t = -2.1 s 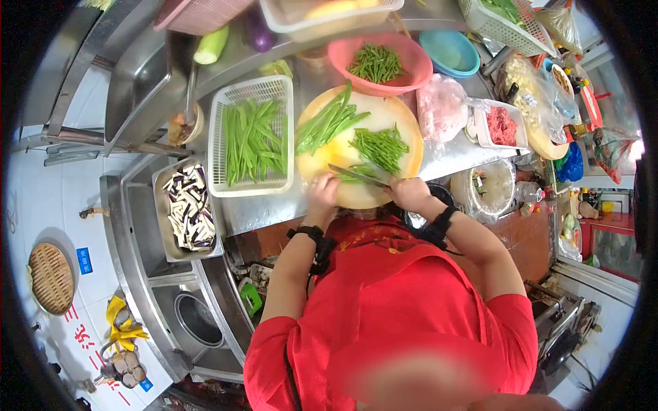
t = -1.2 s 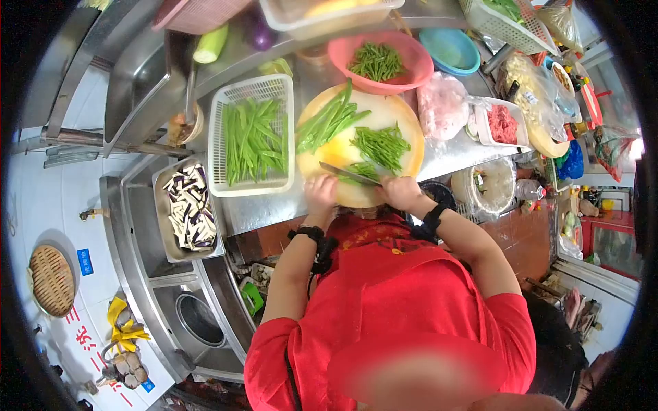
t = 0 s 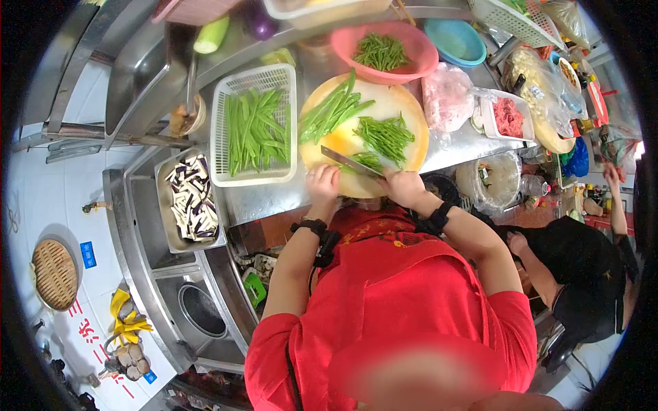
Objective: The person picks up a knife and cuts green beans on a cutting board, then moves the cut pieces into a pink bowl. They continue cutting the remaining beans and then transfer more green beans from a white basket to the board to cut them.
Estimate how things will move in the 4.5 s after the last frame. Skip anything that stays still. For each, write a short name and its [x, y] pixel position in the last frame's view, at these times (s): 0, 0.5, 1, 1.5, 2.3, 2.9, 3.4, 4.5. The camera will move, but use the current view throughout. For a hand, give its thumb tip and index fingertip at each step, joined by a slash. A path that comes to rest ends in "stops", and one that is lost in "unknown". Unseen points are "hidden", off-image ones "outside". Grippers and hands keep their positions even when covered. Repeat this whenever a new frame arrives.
steel cleaver: [354, 164] [385, 138] [409, 138] [413, 139] [407, 118] [419, 136] [418, 147] [392, 155]
pile of sliced green beans: [386, 138] [386, 137] [386, 136] [388, 107] [383, 52] stops
small bunch of green bean pieces: [362, 162] [376, 155] [376, 155] [376, 155] [376, 155] [376, 155] [385, 149] [385, 134]
left hand: [337, 172]/[335, 169] [344, 172]/[332, 160] [400, 145]/[373, 124] [402, 113]/[393, 95] [371, 127]/[369, 114] [364, 130]/[360, 119] [373, 152]/[368, 138] [387, 140]/[374, 125]
right hand: [379, 183]/[389, 178] [408, 162]/[418, 160] [421, 170]/[426, 167] [412, 162]/[412, 154] [432, 149]/[435, 145] [440, 166]/[444, 165] [433, 179]/[436, 175] [398, 186]/[396, 181]

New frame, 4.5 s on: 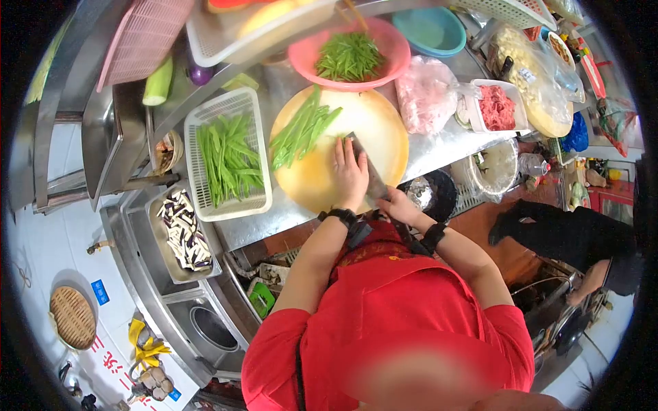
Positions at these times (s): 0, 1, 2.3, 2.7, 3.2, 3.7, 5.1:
steel cleaver: [369, 170] [374, 151] [386, 151] [387, 149] [391, 148] [391, 152] [384, 176]
bunch of whole green beans: [301, 130] [311, 118] [313, 147] [313, 147] [313, 147] [339, 127] [316, 139]
handful of whole green beans: [227, 157] [227, 157] [223, 145] [250, 117] [321, 116] [320, 107] [320, 114]
left hand: [362, 155]/[346, 140] [310, 134]/[297, 119] [219, 166]/[195, 151] [239, 146]/[225, 117] [333, 153]/[331, 125] [325, 141]/[324, 117] [333, 191]/[333, 178]
right hand: [378, 202]/[376, 196] [411, 177]/[413, 169] [408, 185]/[413, 182] [409, 186]/[414, 182] [408, 186]/[414, 182] [408, 191]/[415, 188] [416, 200]/[420, 193]

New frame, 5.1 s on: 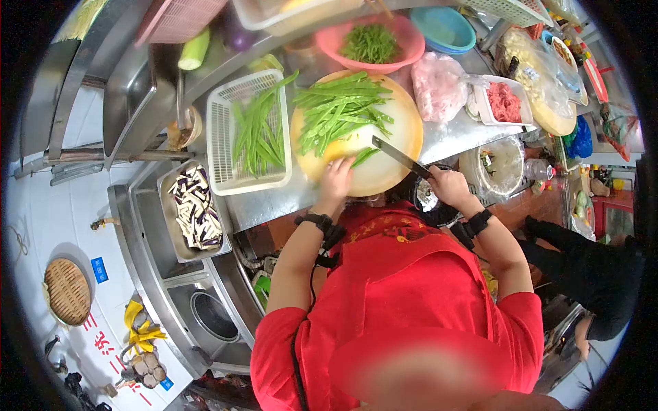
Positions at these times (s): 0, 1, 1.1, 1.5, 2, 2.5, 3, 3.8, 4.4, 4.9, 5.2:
steel cleaver: [400, 157] [381, 161] [381, 160] [376, 158] [367, 163] [369, 161] [363, 161] [357, 162] [349, 167] [349, 168] [365, 169]
left hand: [351, 170]/[351, 157] [343, 176]/[354, 169] [344, 177]/[354, 169] [334, 174]/[339, 169] [340, 176]/[344, 169] [333, 176]/[335, 171] [335, 176]/[340, 171] [340, 178]/[343, 171] [337, 176]/[336, 173] [334, 176]/[332, 173] [323, 159]/[319, 154]
right hand: [430, 181]/[434, 175] [417, 176]/[422, 170] [417, 174]/[421, 169] [410, 173]/[416, 168] [405, 173]/[410, 168] [406, 175]/[408, 169] [404, 174]/[404, 169] [398, 175]/[398, 169] [385, 178]/[388, 173] [383, 180]/[389, 174] [399, 182]/[404, 175]

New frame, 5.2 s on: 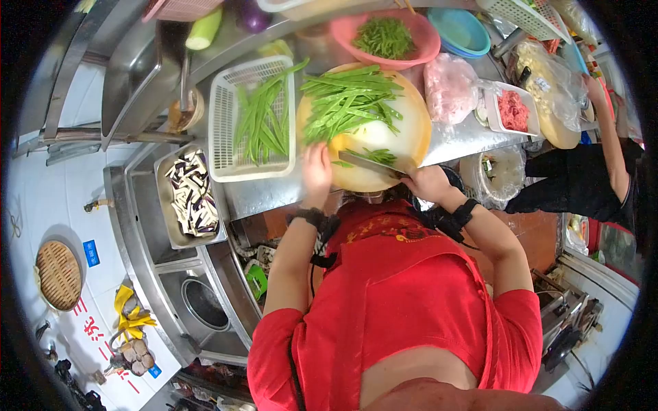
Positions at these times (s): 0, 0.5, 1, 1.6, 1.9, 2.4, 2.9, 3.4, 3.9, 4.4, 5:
steel cleaver: [370, 164] [361, 176] [365, 175] [385, 152] [382, 150] [383, 153] [382, 159] [374, 158] stops
few flat green beans: [376, 157] [376, 157] [376, 157] [390, 147] [390, 148] [381, 147] stops
few flat green beans: hidden hidden [328, 118] [335, 137] [357, 165] [355, 169] [356, 165] [358, 163] [361, 161] [355, 160] [354, 161]
left hand: [329, 151]/[325, 145] [332, 124]/[328, 112] [339, 110]/[336, 102] [327, 152]/[322, 143] [328, 175]/[331, 165] [332, 177]/[335, 165] [336, 172]/[336, 164] [339, 169]/[339, 165] [345, 168]/[345, 162] [331, 171]/[337, 165] [337, 168]/[340, 163]

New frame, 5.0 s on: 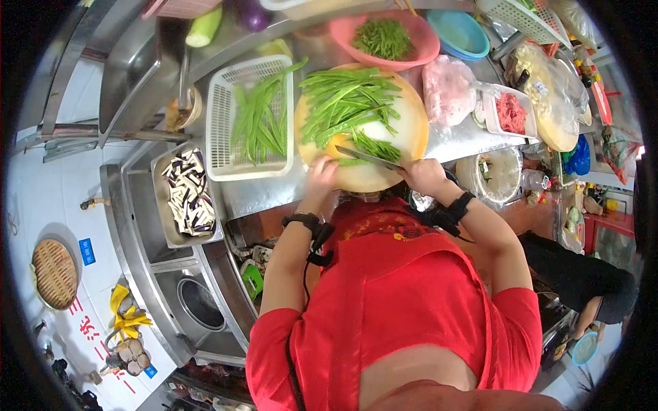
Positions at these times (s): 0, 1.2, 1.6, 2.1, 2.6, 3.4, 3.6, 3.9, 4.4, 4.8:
steel cleaver: [368, 157] [353, 161] [373, 144] [445, 151] [430, 127] [446, 55] [422, 118] [383, 170] [406, 153] [405, 151]
few flat green beans: [378, 147] [378, 147] [375, 151] [384, 147] [396, 117] [391, 28] hidden hidden hidden hidden
few flat green beans: [352, 161] [354, 158] [358, 156] [379, 149] [393, 120] [388, 30] hidden hidden hidden hidden
left hand: [334, 168]/[338, 163] [338, 170]/[336, 168] [343, 168]/[336, 160] [392, 156]/[373, 131] [401, 124]/[393, 108] [365, 32]/[357, 25] [347, 67]/[347, 64] [349, 132]/[348, 119] [344, 136]/[338, 121] [331, 125]/[325, 115]
right hand: [399, 173]/[406, 168] [385, 177]/[393, 172] [405, 167]/[411, 160] [479, 171]/[471, 154] [460, 150]/[451, 134] [482, 90]/[481, 76] [463, 149]/[460, 135] [424, 191]/[420, 182] [435, 181]/[439, 178] [429, 183]/[436, 181]

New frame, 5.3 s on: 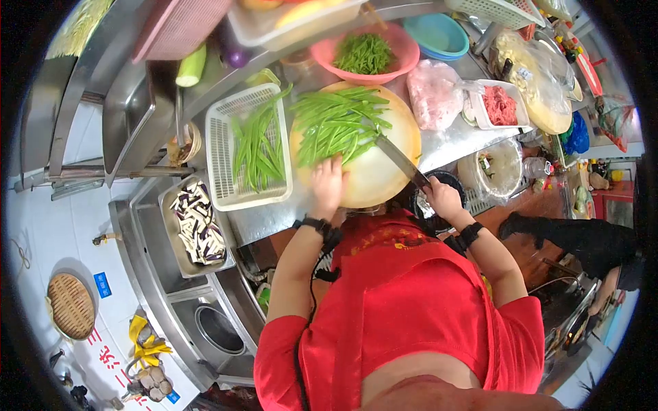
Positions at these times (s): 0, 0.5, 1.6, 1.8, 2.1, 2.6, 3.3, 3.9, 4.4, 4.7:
steel cleaver: [401, 161] [403, 161] [374, 170] [374, 169] [373, 168] [369, 169] stops
few flat green beans: [350, 154] [357, 174] [359, 175] [358, 176] [362, 176] [357, 177] [356, 177] [359, 176] [360, 174] [352, 175]
left hand: [343, 172]/[338, 160] [335, 181]/[336, 172] [342, 189]/[349, 178] [343, 189]/[348, 179] [346, 188]/[352, 181] [332, 192]/[336, 186] [333, 191]/[339, 187] [337, 189]/[342, 184] [341, 186]/[343, 182] [331, 186]/[332, 182]
right hand: [425, 188]/[433, 187] [429, 189]/[436, 187] [410, 187]/[416, 184] [410, 185]/[416, 181] [408, 183]/[414, 180] [404, 183]/[410, 178] stops

